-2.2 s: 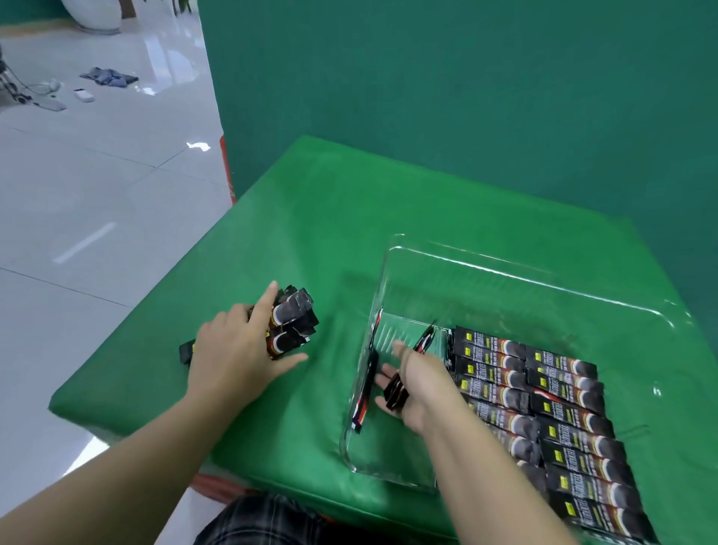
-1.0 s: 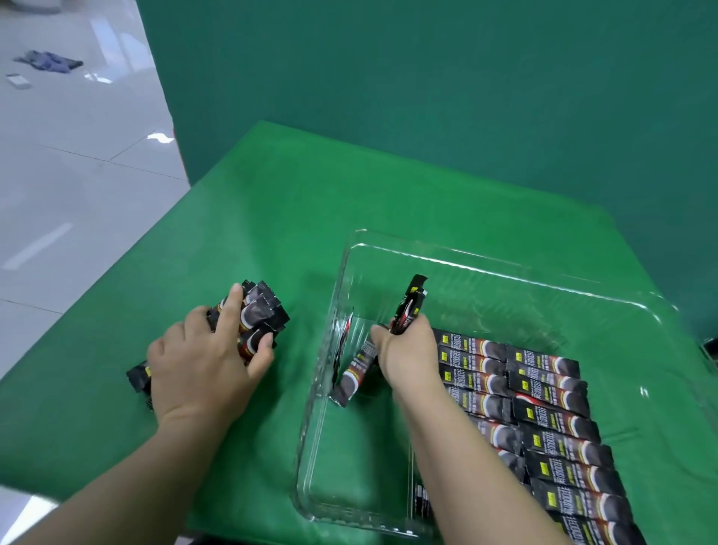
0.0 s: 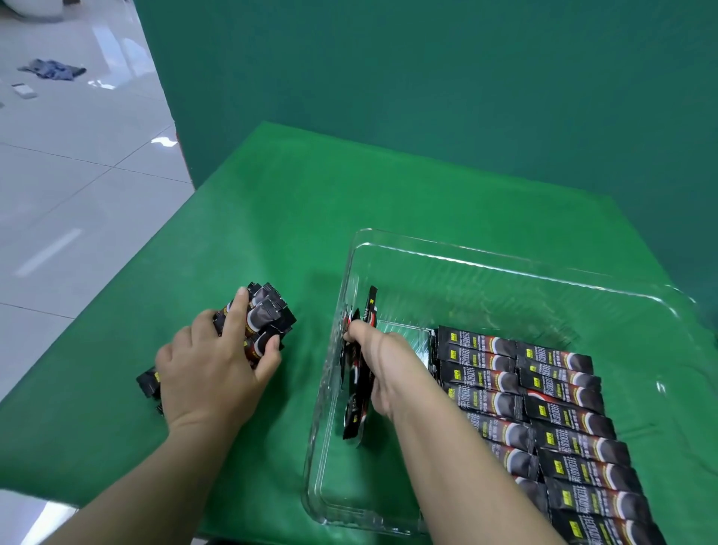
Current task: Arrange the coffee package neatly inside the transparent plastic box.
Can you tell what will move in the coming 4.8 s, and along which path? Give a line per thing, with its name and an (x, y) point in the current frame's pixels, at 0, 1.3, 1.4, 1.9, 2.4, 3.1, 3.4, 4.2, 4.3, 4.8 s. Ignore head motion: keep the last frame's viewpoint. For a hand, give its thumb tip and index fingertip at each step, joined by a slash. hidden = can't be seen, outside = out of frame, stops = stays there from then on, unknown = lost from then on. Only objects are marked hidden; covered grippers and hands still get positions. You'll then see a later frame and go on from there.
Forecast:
small bunch of black coffee sachets: (360, 365) (361, 403) (353, 415) (349, 445) (348, 446) (400, 318) (407, 320) (393, 325) (392, 325) (396, 335)
right hand: (341, 341)/(353, 349) (346, 359)/(347, 355) (346, 361)/(348, 345) (336, 384)/(334, 375) (308, 458)/(353, 410) (400, 326)/(409, 329) (383, 326)/(407, 325) (366, 332)/(399, 326) (366, 327)/(399, 322) (375, 328)/(396, 323)

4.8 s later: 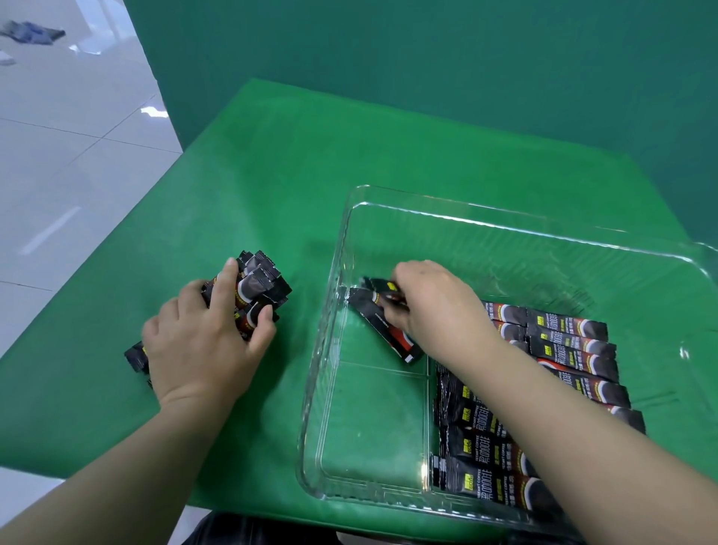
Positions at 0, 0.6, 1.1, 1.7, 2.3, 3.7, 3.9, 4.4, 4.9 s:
small bunch of black coffee sachets: (398, 303) (387, 320) (390, 311) (390, 327) (389, 319) (387, 328) (386, 328) (387, 337) (386, 340)
right hand: (376, 296)/(399, 291) (378, 334)/(402, 325) (363, 331)/(389, 313) (375, 351)/(408, 339) (383, 319)/(402, 316) (353, 348)/(376, 330) (346, 358)/(376, 330) (374, 367)/(393, 343) (385, 365)/(389, 345)

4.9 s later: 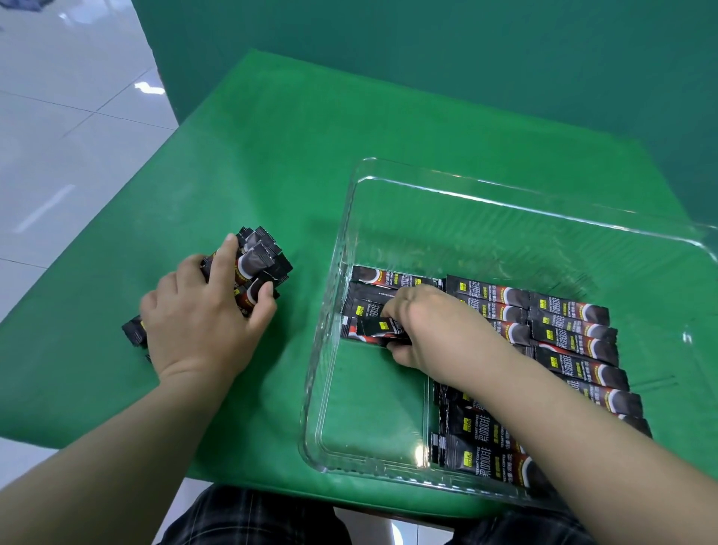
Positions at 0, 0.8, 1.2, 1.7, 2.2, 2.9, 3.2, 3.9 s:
small bunch of black coffee sachets: (388, 319) (389, 321) (386, 329) (384, 338) (383, 337) (387, 336) (386, 336) (414, 372)
left hand: (262, 282)/(221, 244) (262, 282)/(222, 244) (262, 281)/(223, 243) (262, 281)/(223, 244) (262, 281)/(223, 243) (262, 282)/(222, 244) (262, 281)/(223, 243) (280, 307)/(219, 231)
right hand: (386, 344)/(391, 325) (370, 341)/(379, 310) (353, 386)/(394, 335) (352, 407)/(362, 339) (385, 407)/(388, 371) (392, 331)/(394, 310) (429, 367)/(414, 346) (465, 362)/(452, 350)

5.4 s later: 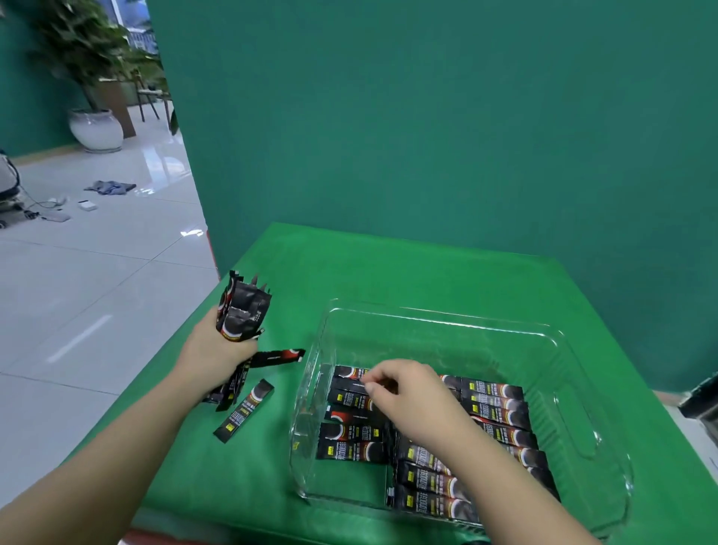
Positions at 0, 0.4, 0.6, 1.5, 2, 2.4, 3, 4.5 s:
large bundle of black coffee sachets: (234, 335) (252, 293) (280, 314) (289, 321) (237, 336) (235, 389) stops
small bunch of black coffee sachets: hidden (312, 308) (332, 299) (330, 343) (365, 381) (347, 422) (328, 424) (355, 416)
left hand: (256, 344)/(248, 330) (279, 297)/(267, 280) (306, 321)/(297, 303) (324, 333)/(306, 303) (257, 346)/(248, 320) (257, 387)/(246, 347) (275, 403)/(247, 362) (278, 403)/(248, 366)
right hand: (364, 379)/(354, 377) (309, 297)/(331, 311) (316, 298)/(314, 304) (313, 333)/(308, 335) (353, 375)/(358, 380) (340, 417)/(344, 414) (319, 409)/(315, 418) (324, 409)/(339, 415)

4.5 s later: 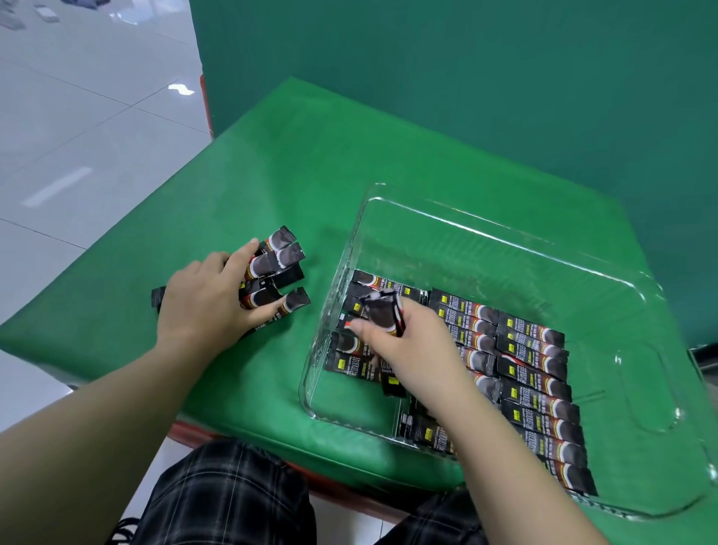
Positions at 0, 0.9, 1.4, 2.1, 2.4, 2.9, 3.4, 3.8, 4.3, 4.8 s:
small bunch of black coffee sachets: (387, 337) (379, 380) (378, 378) (380, 338) (376, 332) (376, 332) (376, 332) (376, 339) (376, 353) (371, 376)
right hand: (349, 321)/(367, 331) (352, 395)/(366, 362) (356, 389)/(368, 365) (363, 343)/(372, 331) (354, 344)/(369, 337) (356, 346)/(377, 340) (359, 344)/(378, 341) (352, 354)/(367, 338) (353, 362)/(367, 349) (347, 387)/(365, 368)

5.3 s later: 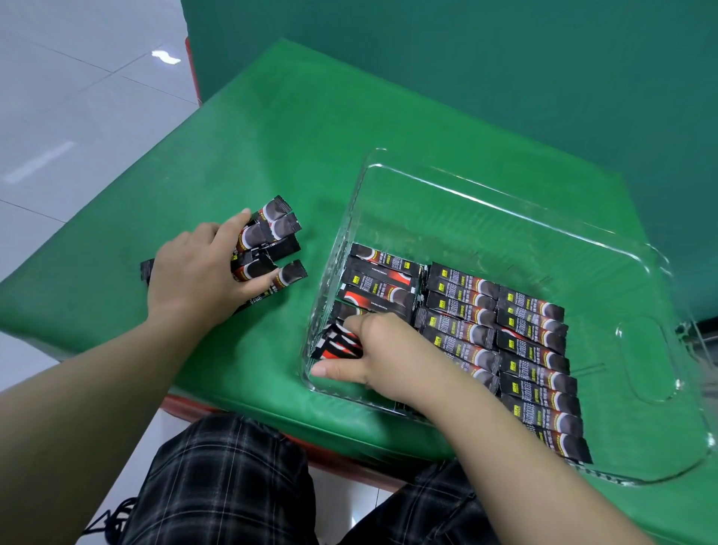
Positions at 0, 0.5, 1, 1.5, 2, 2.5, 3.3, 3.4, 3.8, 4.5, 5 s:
small bunch of black coffee sachets: (350, 348) (385, 321) (381, 356) (381, 353) (389, 301) (389, 294) (388, 255) stops
right hand: (308, 372)/(360, 358) (351, 343)/(375, 337) (363, 372)/(365, 372) (353, 358)/(353, 333) (379, 310)/(376, 302) (368, 301)/(387, 304) (361, 243)/(389, 242) (360, 246)/(389, 244) (353, 263)/(391, 252) (388, 266)/(408, 267) (397, 278)/(398, 272)

